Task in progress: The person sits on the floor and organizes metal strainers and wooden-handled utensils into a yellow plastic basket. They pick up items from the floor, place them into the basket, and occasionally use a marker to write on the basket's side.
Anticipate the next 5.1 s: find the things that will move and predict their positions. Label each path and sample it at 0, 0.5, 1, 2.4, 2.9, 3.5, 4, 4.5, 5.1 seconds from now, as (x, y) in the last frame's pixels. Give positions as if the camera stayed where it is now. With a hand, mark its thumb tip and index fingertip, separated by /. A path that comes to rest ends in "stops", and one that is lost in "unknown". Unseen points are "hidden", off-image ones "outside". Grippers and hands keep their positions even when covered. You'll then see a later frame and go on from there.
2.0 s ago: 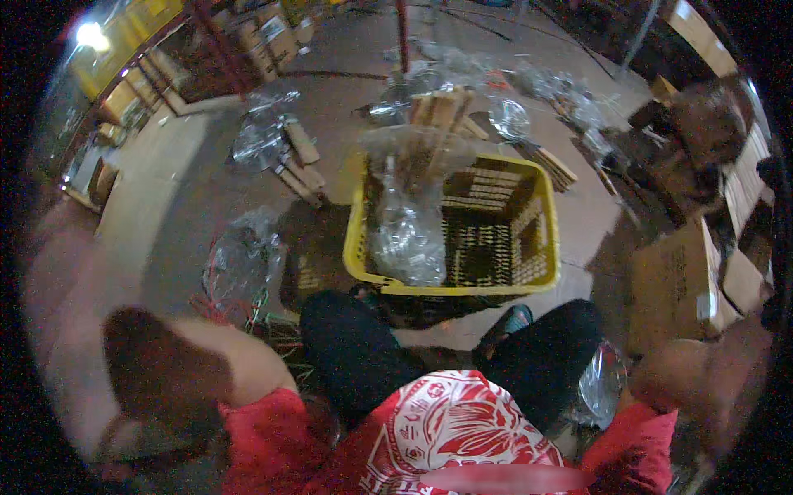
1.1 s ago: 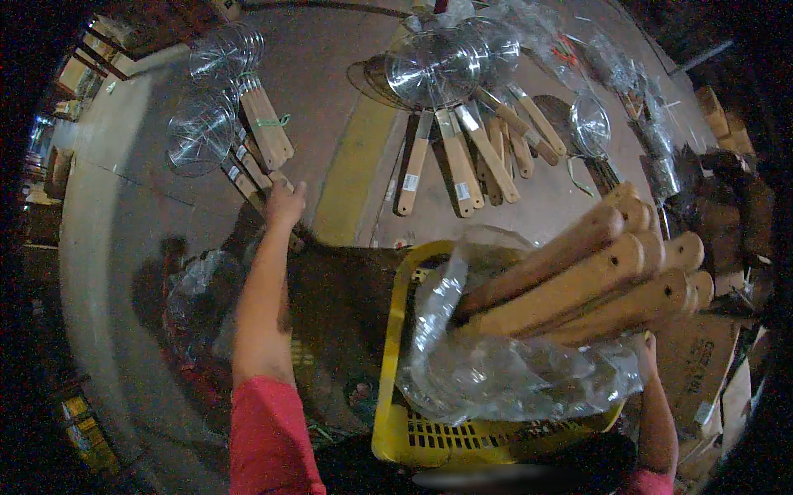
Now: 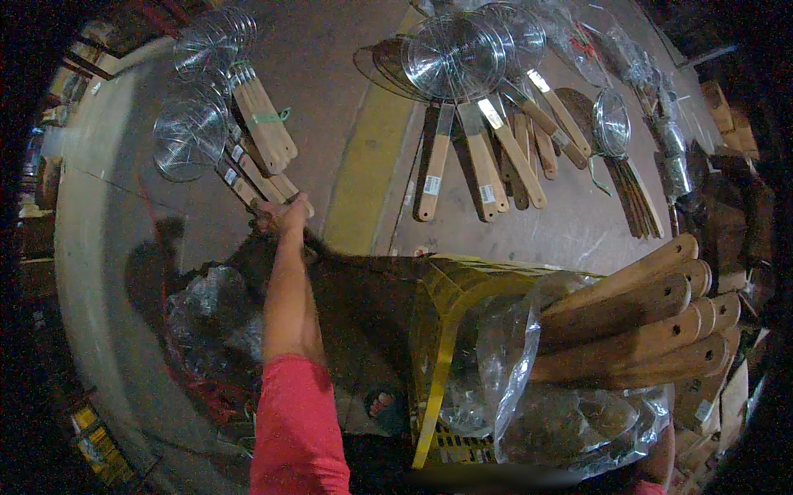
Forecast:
yellow plastic basket: (527, 369) (522, 370) (524, 354) (540, 355) (557, 361) stops
bunch of wooden-handled wire strainers: (221, 158) (218, 169) (233, 223) (297, 323) (349, 437) stops
left hand: (302, 197)/(255, 200) (281, 232)/(240, 225) (284, 297)/(249, 276) (352, 383)/(322, 382) (330, 411)/(305, 392) outside outside outside outside
right hand: (647, 366)/(647, 361) (644, 355)/(645, 350) (637, 329)/(638, 322) (635, 328)/(633, 323) (659, 401)/(661, 385) outside outside/(534, 488) outside/(532, 493) outside

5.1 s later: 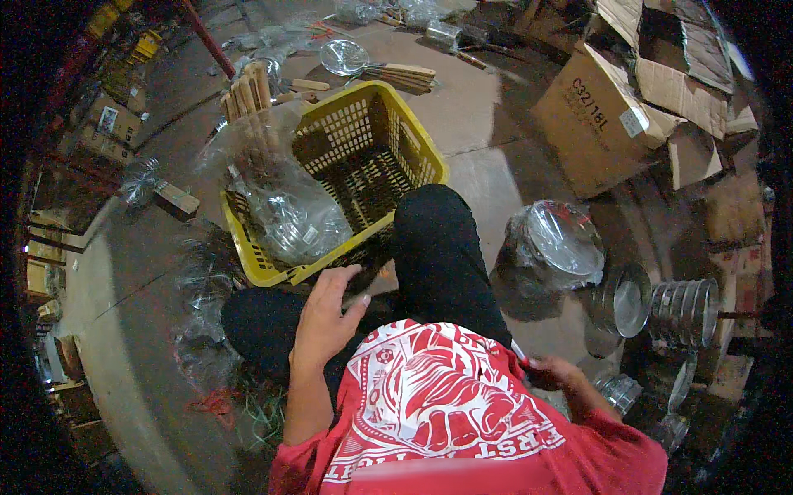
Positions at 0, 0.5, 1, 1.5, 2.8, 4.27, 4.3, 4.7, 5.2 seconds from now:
yellow plastic basket: (337, 179) (337, 179) (337, 179) (337, 179) (311, 189) (295, 199) (296, 198) (312, 191) (317, 185)
white marker with red end: (519, 353) (446, 287) (424, 263) (463, 89) (313, 242) (391, 96) (404, 94) (381, 233) (371, 247)
small white paper label: hidden hidden hidden hidden hidden (393, 205) (393, 205) (393, 205) (394, 178)
left hand: (362, 299)/(355, 268) (459, 314)/(451, 279) (414, 292)/(388, 283) (338, 256)/(318, 244) (242, 273)/(249, 261) (243, 269)/(232, 251) (243, 268)/(234, 251) (318, 234)/(309, 222) (366, 246)/(348, 236)
right hand: (533, 360)/(524, 364) (455, 317)/(447, 300) (414, 253)/(411, 268) (451, 111)/(445, 93) (327, 269)/(315, 253) (388, 98)/(394, 106) (395, 102)/(401, 107) (378, 220)/(379, 229) (364, 219)/(360, 228)

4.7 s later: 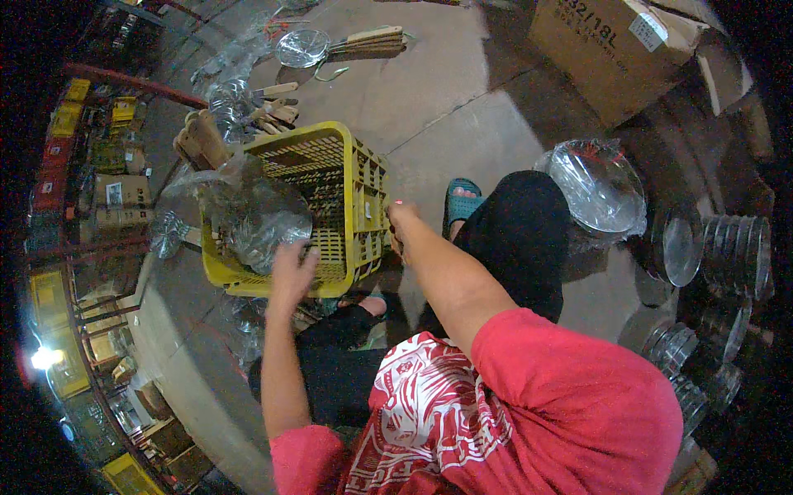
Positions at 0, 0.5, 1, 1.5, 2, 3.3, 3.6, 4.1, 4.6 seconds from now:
yellow plastic basket: (295, 213) (294, 208) (292, 213) (278, 216) (275, 220) (245, 233) (241, 230) stops
white marker with red end: (395, 217) (385, 238) (386, 226) (371, 135) (406, 151) (329, 200) (313, 221) stops
small white paper label: (368, 210) (357, 183) (346, 152) (334, 120) (363, 76) stops
left hand: (312, 254)/(303, 243) (361, 255)/(345, 246) (362, 255)/(349, 245) (334, 216)/(326, 210) (335, 235)/(326, 220) (264, 261)/(259, 254) (248, 262)/(243, 253) stops
right hand: (387, 206)/(393, 213) (371, 210)/(367, 222) (376, 196)/(367, 202) (354, 119)/(359, 128) (400, 118)/(403, 121) (328, 201)/(325, 192) (316, 224)/(311, 214) (308, 225)/(303, 213) (308, 227)/(303, 218)

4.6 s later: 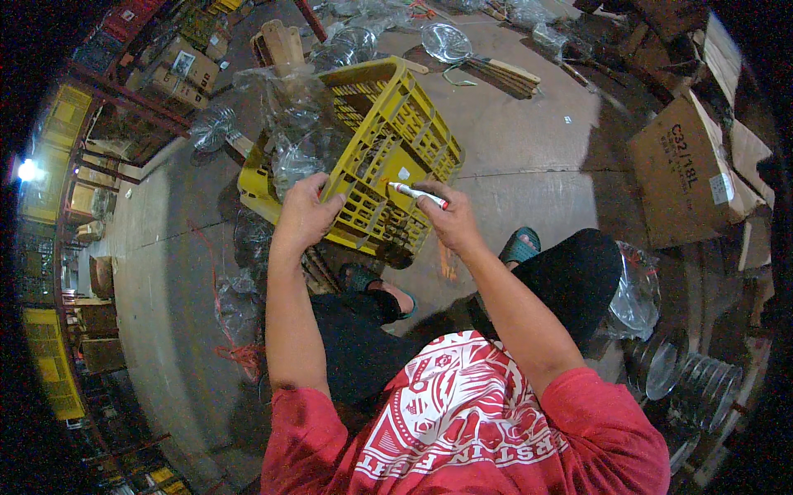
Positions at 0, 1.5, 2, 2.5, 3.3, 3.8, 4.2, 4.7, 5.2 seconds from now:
yellow plastic basket: (353, 160) (356, 159) (355, 158) (371, 167) (379, 149) (365, 167) stops
white marker with red end: (419, 194) (425, 174) (436, 169) (508, 123) (511, 70) (450, 91) (390, 131) (384, 146) (374, 161)
red marker cap: hidden hidden hidden hidden hidden (341, 153) (318, 170) (332, 170) (339, 179)
left hand: (340, 195)/(334, 188) (346, 195)/(341, 186) (346, 195)/(340, 186) (429, 226)/(424, 212) (459, 167)/(439, 145) (350, 156)/(339, 121) (326, 177)/(317, 139) (336, 181)/(327, 129) (365, 183)/(352, 152)
right hand: (420, 199)/(415, 188) (428, 178)/(425, 168) (438, 170)/(435, 160) (517, 135)/(516, 129) (528, 80)/(524, 74) (463, 91)/(466, 87) (408, 123)/(409, 115) (399, 139)/(402, 128) (384, 159)/(391, 151)

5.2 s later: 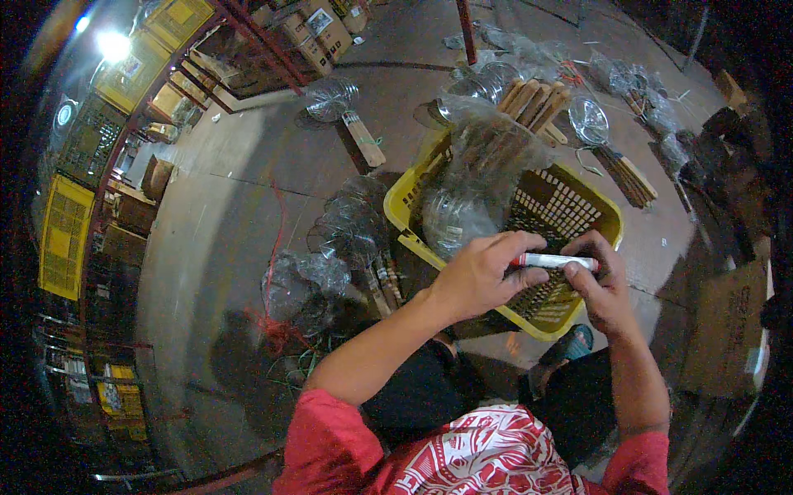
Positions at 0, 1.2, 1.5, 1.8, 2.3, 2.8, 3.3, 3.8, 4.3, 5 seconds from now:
white marker with red end: (555, 261) (574, 241) (621, 232) (694, 414) hidden hidden hidden hidden hidden hidden
red marker cap: (515, 261) (536, 260) (585, 254) (665, 434) hidden hidden hidden hidden hidden hidden
left hand: (539, 278)/(540, 242) (548, 269)/(533, 263) (580, 266)/(567, 246) (594, 269)/(582, 238) (591, 295)/(587, 270) (605, 292)/(605, 268) (602, 289)/(601, 263) (597, 293)/(598, 265) (598, 291)/(598, 264) (577, 279)/(575, 251)
right hand: (567, 267)/(570, 257) (580, 246)/(583, 228) (640, 232)/(626, 218) (704, 410)/(706, 392) (555, 479)/(551, 470) (543, 472)/(549, 463) (548, 471)/(562, 461) (537, 488)/(547, 474) (555, 466)/(564, 456) (577, 472)/(588, 464)

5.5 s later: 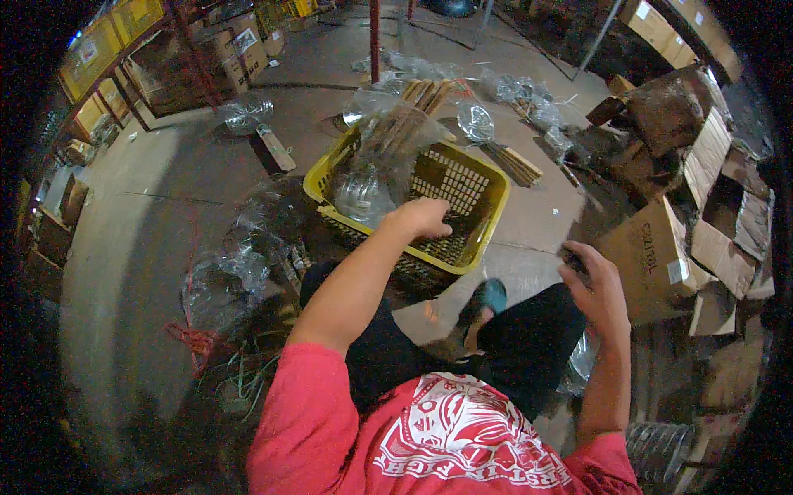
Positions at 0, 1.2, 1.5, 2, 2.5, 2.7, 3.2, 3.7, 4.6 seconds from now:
bunch of wooden-handled wire strainers: (285, 241) (285, 241) (285, 241) (285, 241) (285, 241) (287, 251) (289, 251) (285, 249) (292, 268)
left hand: (447, 232)/(441, 216) (450, 289)/(439, 271) (448, 293)/(431, 279) (447, 258)/(439, 235) (309, 302)/(295, 304) (324, 331)/(309, 333) (324, 326)/(308, 325) (307, 320)/(304, 319) (322, 324)/(322, 321)
right hand: (564, 274)/(570, 249) (462, 283)/(460, 280) (452, 283)/(447, 280) (444, 281)/(431, 269) (436, 283)/(437, 267) (436, 275)/(438, 259) (436, 273)/(426, 259) (454, 278)/(442, 268) (466, 285)/(463, 268)

